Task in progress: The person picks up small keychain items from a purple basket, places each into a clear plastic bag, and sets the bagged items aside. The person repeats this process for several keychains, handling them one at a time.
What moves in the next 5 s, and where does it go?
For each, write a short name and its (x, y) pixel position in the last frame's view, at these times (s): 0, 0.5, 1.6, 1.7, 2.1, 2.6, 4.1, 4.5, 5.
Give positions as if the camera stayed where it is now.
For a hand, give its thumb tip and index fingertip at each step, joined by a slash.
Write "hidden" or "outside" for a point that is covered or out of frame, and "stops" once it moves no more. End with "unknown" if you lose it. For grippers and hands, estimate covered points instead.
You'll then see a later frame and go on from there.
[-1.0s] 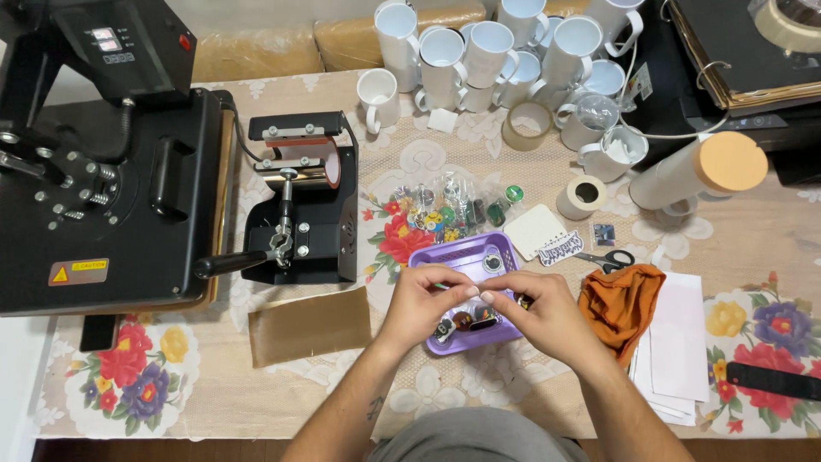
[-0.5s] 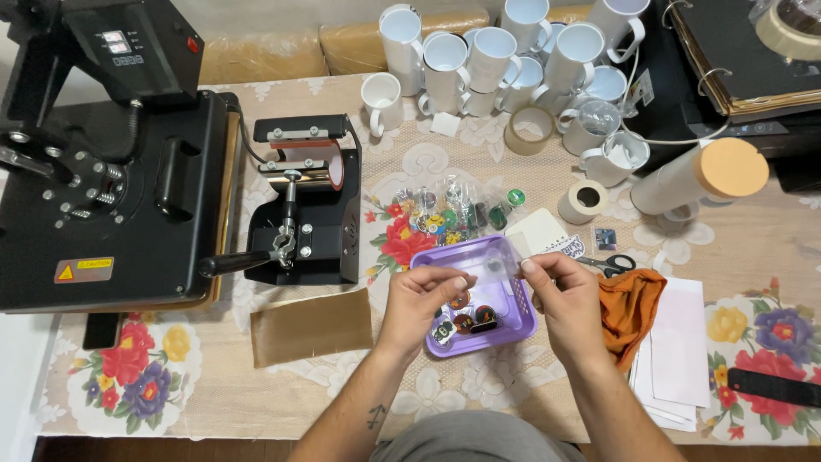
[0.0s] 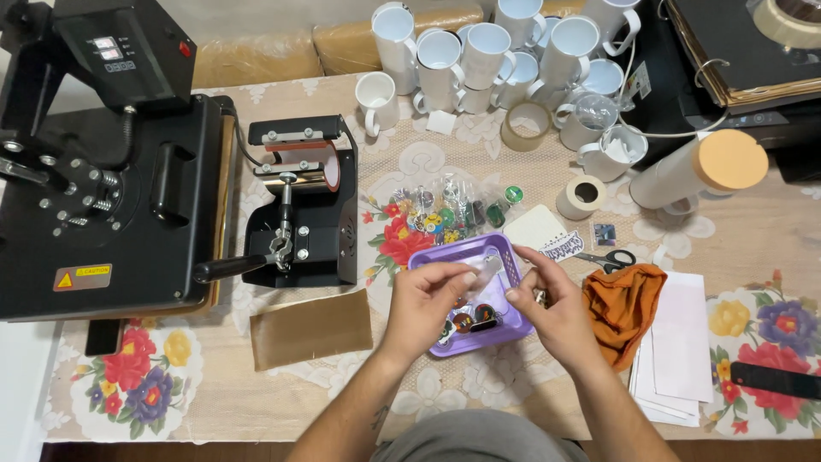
small clear plastic bag: (485, 272) (488, 288) (500, 317) (510, 324) (507, 346) (521, 355) (485, 337) (484, 319) (482, 313)
round white-rimmed keychain: (540, 296) (529, 302) (542, 319) (533, 309) (571, 370) (531, 364) (475, 320) (478, 314) (477, 323)
left hand: (477, 276)/(479, 269) (489, 294)/(491, 278) (494, 313)/(502, 310) (496, 318)/(495, 314) (510, 346)/(493, 335) (511, 360)/(510, 343) (491, 328)/(493, 298) (489, 310)/(490, 301) (488, 301)/(481, 295)
right hand: (505, 292)/(517, 247) (486, 293)/(490, 292) (509, 321)/(515, 303) (524, 330)/(517, 288) (592, 392)/(601, 369) (549, 370)/(558, 361) (498, 331)/(488, 307) (503, 319)/(497, 314) (506, 312)/(501, 307)

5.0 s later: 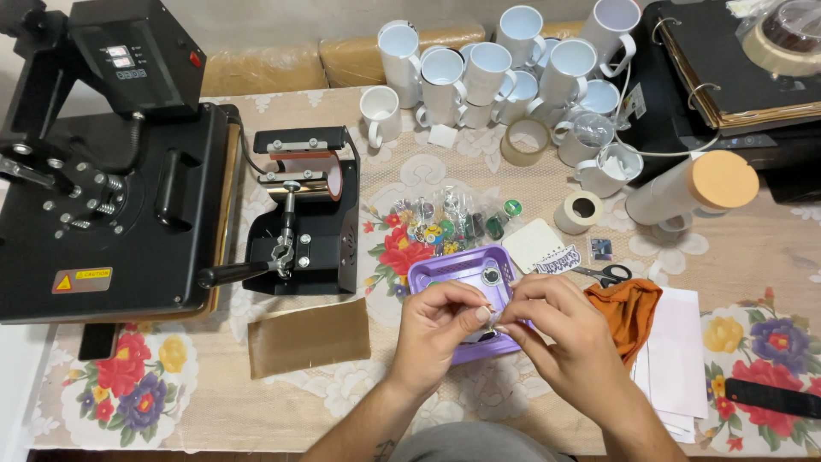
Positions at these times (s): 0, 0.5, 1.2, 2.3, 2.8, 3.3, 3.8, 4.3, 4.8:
small clear plastic bag: (482, 323) (472, 286) (443, 229) (439, 237) stops
round white-rimmed keychain: (477, 334) (468, 305) hidden (440, 246) stops
small clear plastic bag: hidden hidden hidden (457, 295) (437, 300) (435, 326) (480, 306) (475, 272) (458, 279)
black rectangular keychain: hidden (482, 335) (482, 335) (482, 335) (482, 335) (497, 330) (515, 323) (482, 307) (499, 294)
round amber keychain: (459, 304) (459, 304) (459, 304) (496, 278) (519, 291) (544, 305) (571, 320) hidden hidden
left hand: (489, 312)/(482, 305) (464, 256)/(467, 253) (440, 230)/(438, 212) (448, 289)/(446, 281) (427, 309)/(416, 293) (428, 352)/(429, 330) (479, 303)/(472, 298) (475, 264)/(475, 256) (432, 265)/(430, 265)
right hand: (507, 323)/(502, 318) (508, 280)/(527, 258) (474, 334)/(469, 313) (497, 283)/(496, 279) (497, 327)/(488, 327) (492, 318)/(491, 313) (525, 329)/(520, 303) (486, 313)/(479, 305) (503, 305)/(497, 298)

